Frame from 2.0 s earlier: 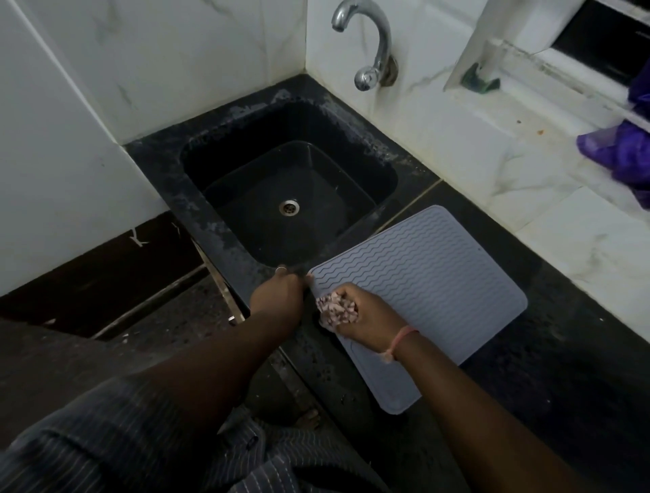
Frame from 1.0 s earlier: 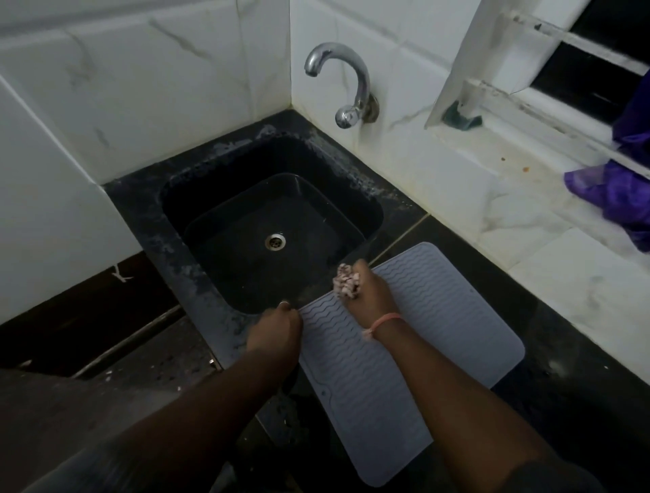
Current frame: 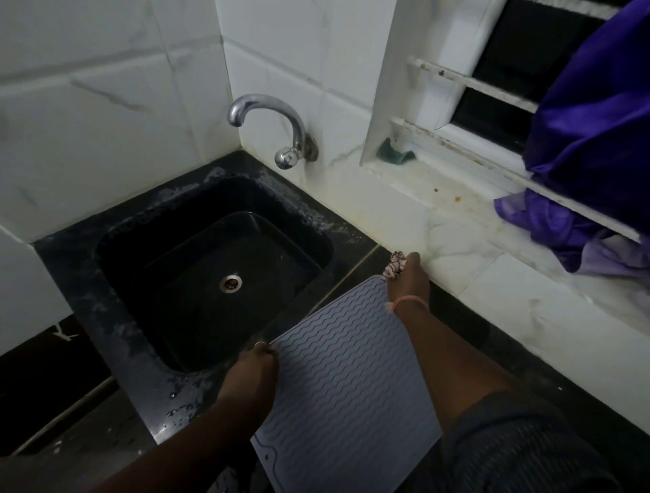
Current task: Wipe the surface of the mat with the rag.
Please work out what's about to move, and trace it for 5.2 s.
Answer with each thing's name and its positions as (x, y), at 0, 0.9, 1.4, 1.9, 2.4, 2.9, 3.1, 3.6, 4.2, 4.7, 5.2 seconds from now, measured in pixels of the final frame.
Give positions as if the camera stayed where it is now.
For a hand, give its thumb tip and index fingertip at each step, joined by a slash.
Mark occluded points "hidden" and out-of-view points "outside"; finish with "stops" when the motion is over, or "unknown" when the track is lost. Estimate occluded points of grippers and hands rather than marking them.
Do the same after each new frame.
pink checkered rag: (394, 266) (412, 315) (403, 413) (318, 440) (445, 374) (311, 429) (315, 433) (442, 360) (357, 328) (287, 349) (395, 285)
left hand: (278, 367)/(281, 353) (284, 372)/(295, 329) (290, 367)/(292, 349) (317, 410)/(324, 415) (286, 466)/(312, 391) (287, 463)/(316, 386) (282, 447)/(295, 370) (276, 429)/(287, 367) (272, 414)/(269, 356) (271, 415)/(269, 358) (272, 415)/(269, 352)
right hand: (391, 275)/(401, 267) (418, 323)/(421, 314) (378, 414)/(409, 402) (308, 421)/(311, 412) (442, 379)/(442, 379) (318, 442)/(322, 430) (302, 429)/(305, 420) (439, 354)/(443, 357) (360, 336)/(368, 315) (285, 348)/(288, 340) (396, 300)/(408, 284)

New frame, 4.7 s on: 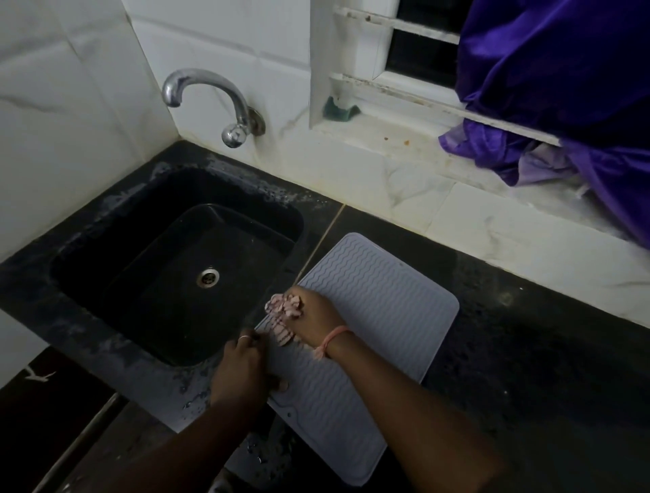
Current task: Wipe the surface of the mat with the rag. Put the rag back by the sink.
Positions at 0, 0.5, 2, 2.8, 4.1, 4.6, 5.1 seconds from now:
pink checkered rag: (283, 315) (368, 237) (406, 324) (289, 348) (163, 189) (197, 156) (191, 147)
left hand: (284, 377)/(268, 330) (284, 377)/(266, 324) (301, 396)/(289, 330) (268, 285)/(304, 314) (124, 156)/(142, 157) (163, 134)/(171, 135) (173, 140)/(181, 145)
right hand: (281, 315)/(282, 308) (371, 249)/(379, 231) (410, 327)/(405, 320) (303, 303)/(277, 303) (126, 162)/(137, 164) (186, 145)/(195, 144) (183, 144)/(180, 143)

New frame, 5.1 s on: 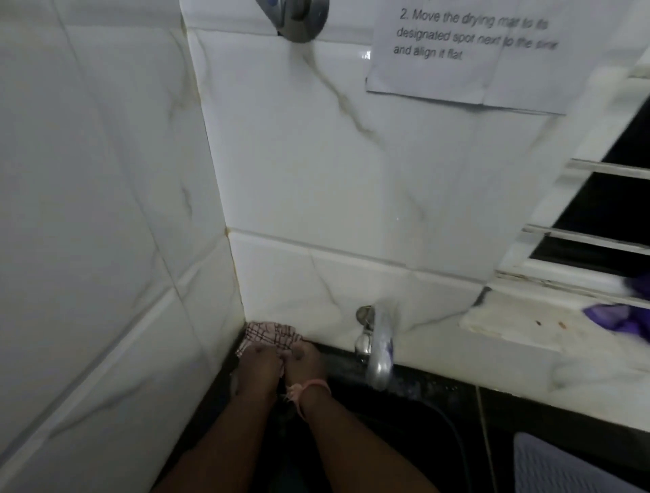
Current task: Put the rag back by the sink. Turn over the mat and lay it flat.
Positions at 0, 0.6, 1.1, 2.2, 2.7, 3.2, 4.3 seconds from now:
gray silicone drying mat: (559, 470) (559, 470) outside outside outside outside outside
left hand: (268, 352)/(271, 350) (452, 481)/(458, 471) outside (555, 491)/outside (549, 480)/(519, 442) (570, 485)/(533, 438) (573, 483)/(533, 433)
right hand: (285, 357)/(279, 355) (473, 482)/(462, 481) outside outside outside (593, 484)/(597, 451) (597, 488)/(600, 453)

